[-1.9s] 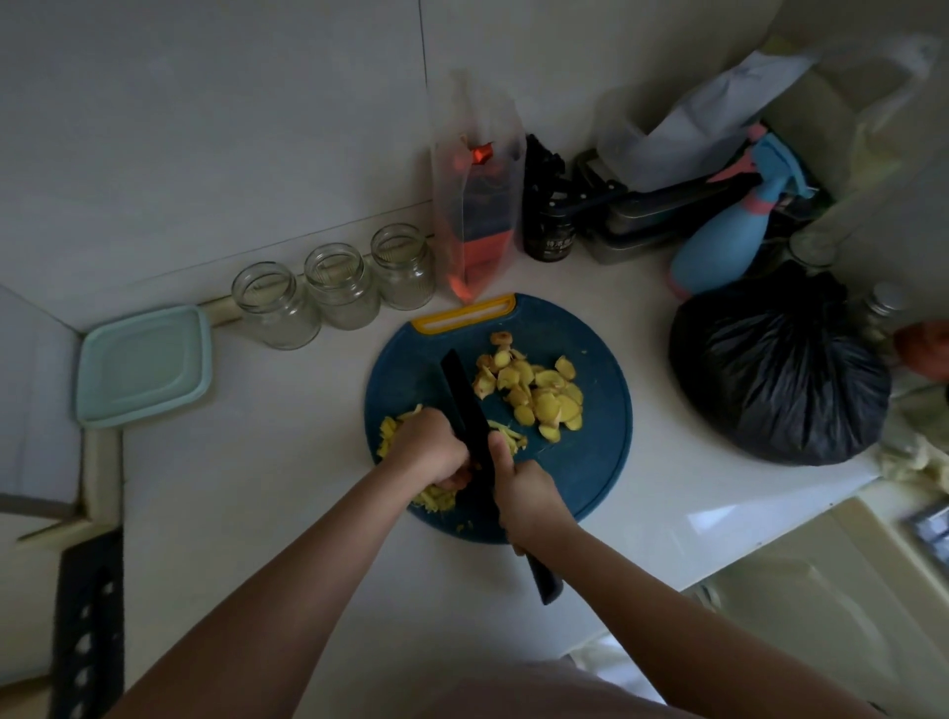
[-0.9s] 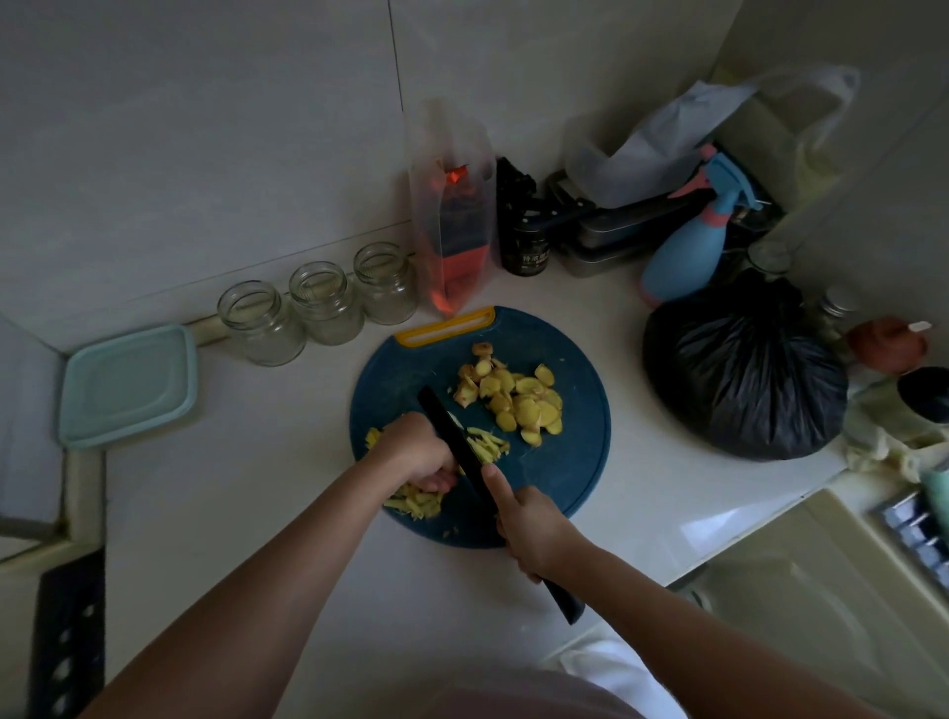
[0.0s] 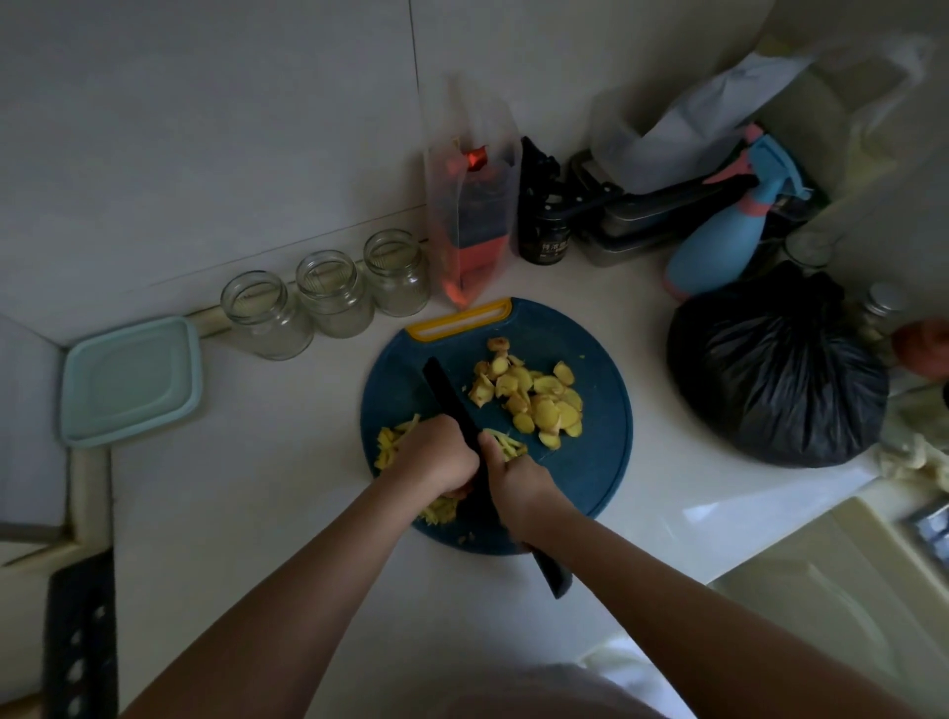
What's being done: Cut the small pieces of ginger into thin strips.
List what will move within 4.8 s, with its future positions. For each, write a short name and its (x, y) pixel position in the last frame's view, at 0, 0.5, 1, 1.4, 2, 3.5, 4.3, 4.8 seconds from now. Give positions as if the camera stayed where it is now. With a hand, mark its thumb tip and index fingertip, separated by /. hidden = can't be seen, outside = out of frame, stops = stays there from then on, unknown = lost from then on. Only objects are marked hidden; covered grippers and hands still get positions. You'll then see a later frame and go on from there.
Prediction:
black kitchen knife: (486, 465) (526, 487) (560, 478) (581, 474) (641, 444) (605, 392) stops
left hand: (462, 454)/(462, 471) (448, 460)/(449, 473) (466, 479)/(526, 408) (478, 495)/(516, 425) (546, 488)/(526, 435) (491, 393)/(474, 367) (558, 411)/(579, 384) (540, 435)/(548, 421)
right hand: (495, 451)/(500, 430) (516, 461)/(550, 522) (522, 480)/(556, 481) (568, 473)/(591, 483) (619, 443)/(669, 488) (593, 390)/(612, 426) (590, 382)/(610, 415) (591, 383)/(612, 416)

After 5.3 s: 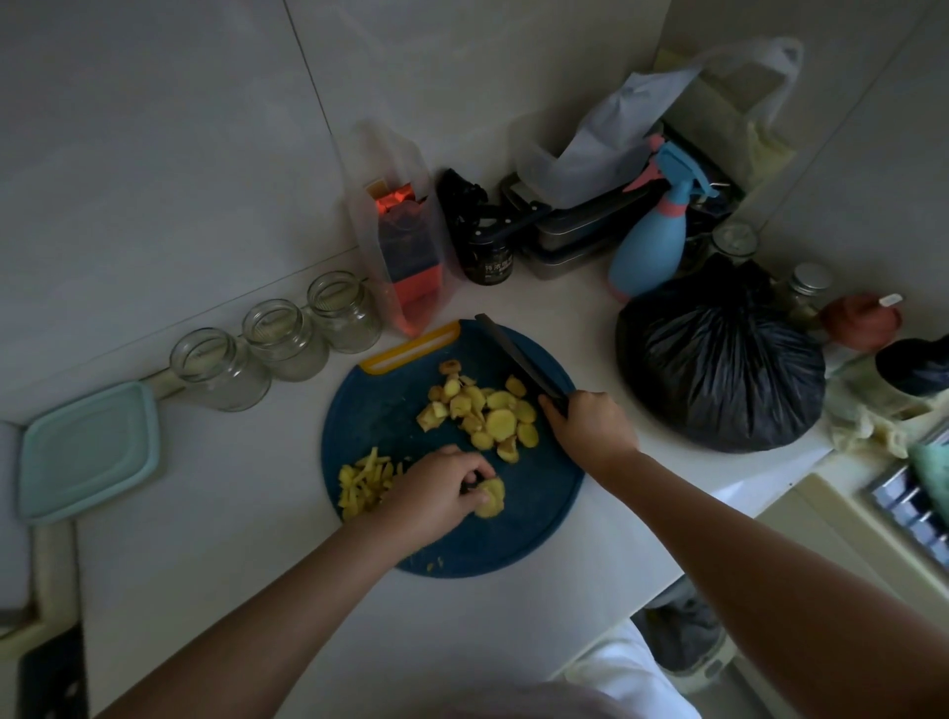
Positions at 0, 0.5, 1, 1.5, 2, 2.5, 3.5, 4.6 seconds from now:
black kitchen knife: (556, 396) (557, 399) (557, 399) (557, 400) (554, 400) (557, 400) (545, 481) (539, 469)
stack of ginger slices: (488, 495) (484, 494) (485, 491) (487, 490) (484, 494) (485, 493) (469, 514) (471, 472)
left hand: (490, 491)/(493, 467) (498, 502)/(496, 464) (510, 484)/(476, 476) (517, 491)/(491, 454) (512, 425)/(504, 412) (495, 510)/(492, 498) (479, 533)/(475, 502) (485, 485)/(474, 434)
right hand: (542, 395)/(566, 424) (542, 396)/(566, 426) (543, 396)/(567, 426) (543, 396)/(567, 427) (542, 395)/(566, 426) (544, 396)/(569, 427) (537, 464)/(585, 517) (530, 444)/(558, 505)

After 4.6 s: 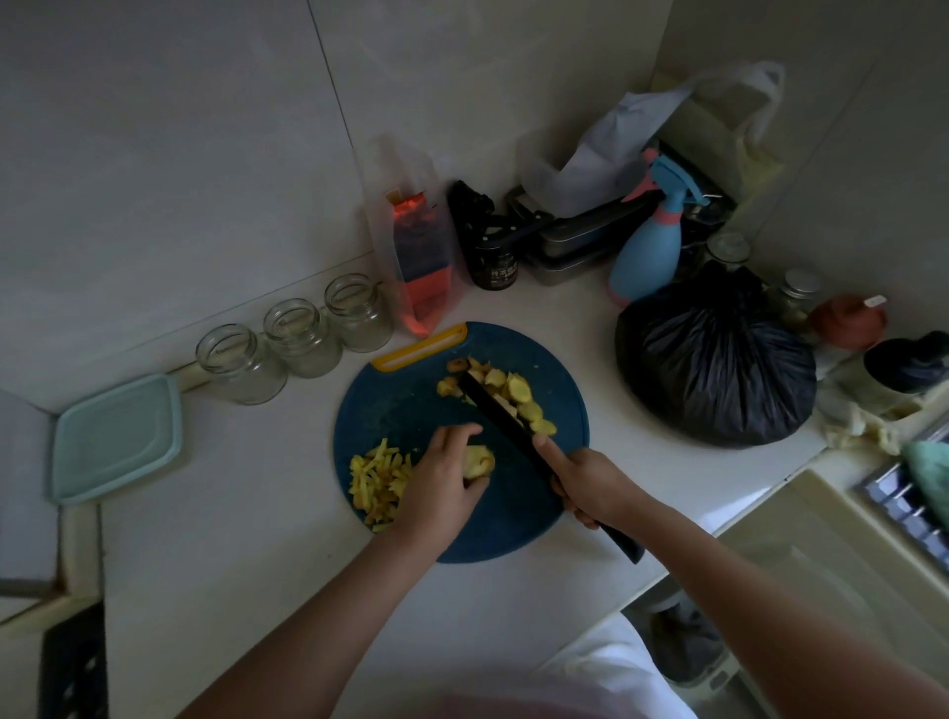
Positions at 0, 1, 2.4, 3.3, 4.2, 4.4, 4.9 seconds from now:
black kitchen knife: (541, 457) (528, 495) (524, 468) (534, 488) (502, 473) (500, 470) (522, 474)
left hand: (489, 473)/(480, 425) (487, 478)/(480, 470) stops
right hand: (533, 433)/(559, 492) (518, 477)/(556, 536) (517, 439)/(546, 496) (525, 477)/(569, 526) (492, 464)/(531, 509) (488, 460)/(525, 507) (513, 454)/(543, 516)

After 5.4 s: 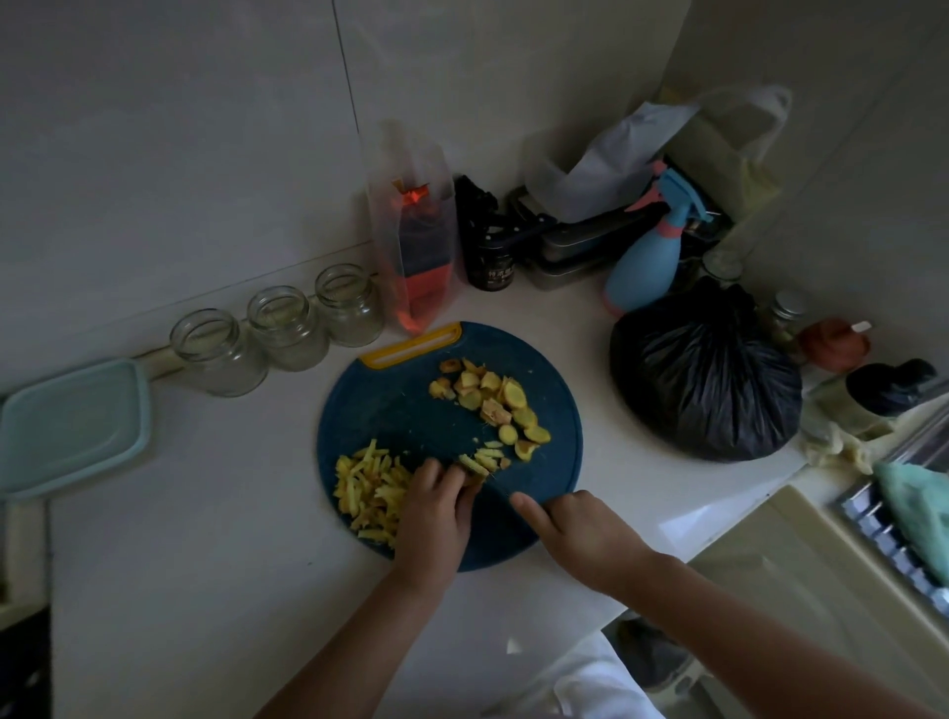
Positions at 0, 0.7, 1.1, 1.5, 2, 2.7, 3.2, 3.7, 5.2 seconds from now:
black kitchen knife: (523, 507) (510, 486) (509, 477) (470, 464) (486, 453) (509, 493) (504, 482) (503, 483) (470, 469)
right hand: (512, 495)/(548, 542) (502, 476)/(546, 526) (503, 469)/(533, 506) (467, 454)/(500, 494) (480, 430)/(508, 483) (503, 481)/(548, 532) (495, 473)/(540, 515) (495, 474)/(545, 512) (461, 456)/(505, 500)

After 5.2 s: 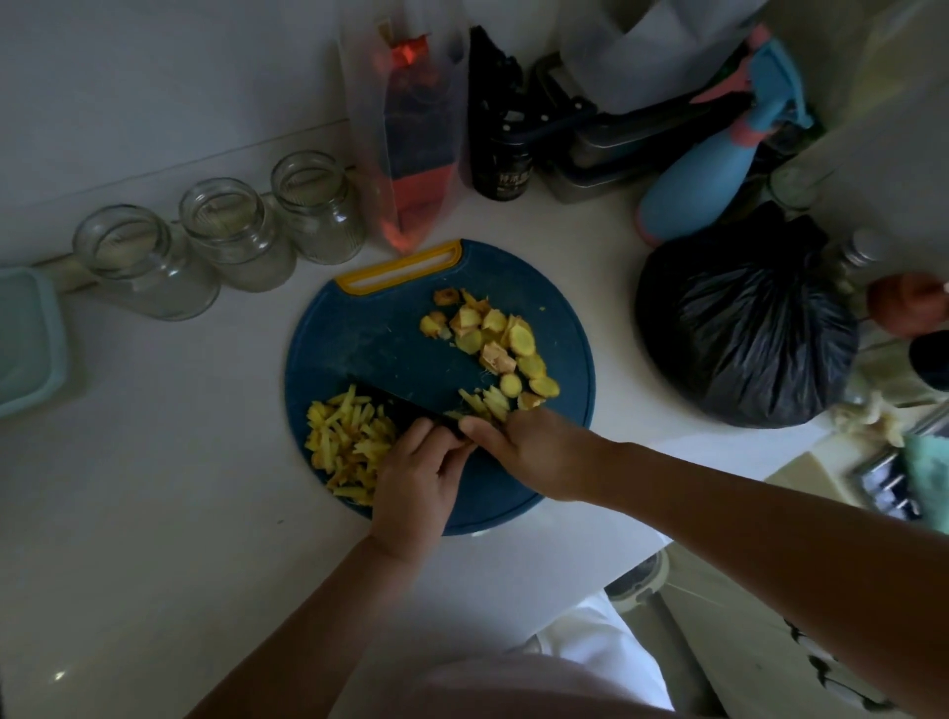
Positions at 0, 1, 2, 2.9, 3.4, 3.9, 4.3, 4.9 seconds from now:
black kitchen knife: (470, 430) (498, 429) (535, 481) (490, 439) (517, 456) (532, 465) (524, 482) (513, 474)
right hand: (461, 417)/(507, 464) (490, 412)/(531, 465) (532, 473)/(583, 515) (482, 420)/(518, 471) (504, 423)/(546, 481) (523, 437)/(561, 502) (521, 462)/(545, 523) (510, 458)/(545, 525)

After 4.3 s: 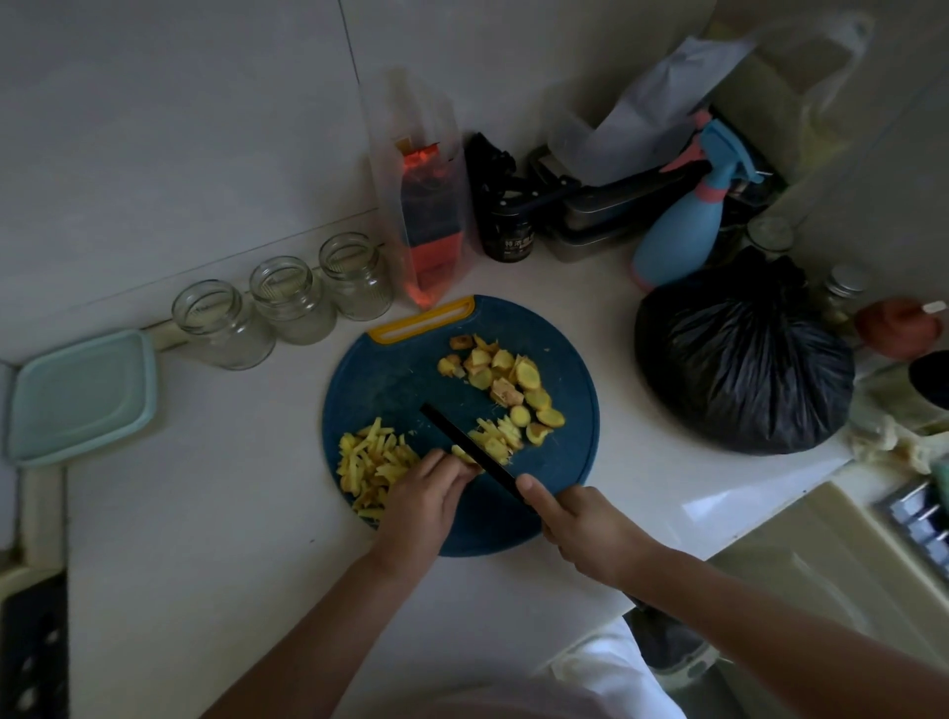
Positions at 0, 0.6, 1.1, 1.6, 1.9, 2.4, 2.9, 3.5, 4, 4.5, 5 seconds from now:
black kitchen knife: (525, 497) (516, 491) (515, 484) (508, 476) (495, 471) (467, 453) (472, 458) (500, 461) (545, 468) (566, 475) (573, 486)
stack of ginger slices: (467, 457) (465, 455) (464, 457) (462, 458) (465, 465) (486, 433) (493, 437) (508, 435) (496, 448) (504, 443) (504, 443)
left hand: (467, 468)/(470, 475) (467, 465)/(466, 478) (462, 464)/(466, 478) (459, 461)/(459, 481) (452, 461)/(454, 480) (457, 460)/(456, 468) (458, 463)/(456, 478) (448, 479)/(462, 480) (476, 454)/(476, 441) (497, 480)/(500, 459) (496, 473)/(495, 473)
right hand: (519, 475)/(547, 539) (511, 475)/(548, 540) (506, 464)/(551, 524) (495, 454)/(542, 509) (487, 455)/(532, 506) (458, 439)/(492, 488) (468, 440)/(496, 490) (491, 427)/(500, 485) (539, 435)/(562, 507) (558, 440)/(579, 513) (563, 455)/(595, 530)

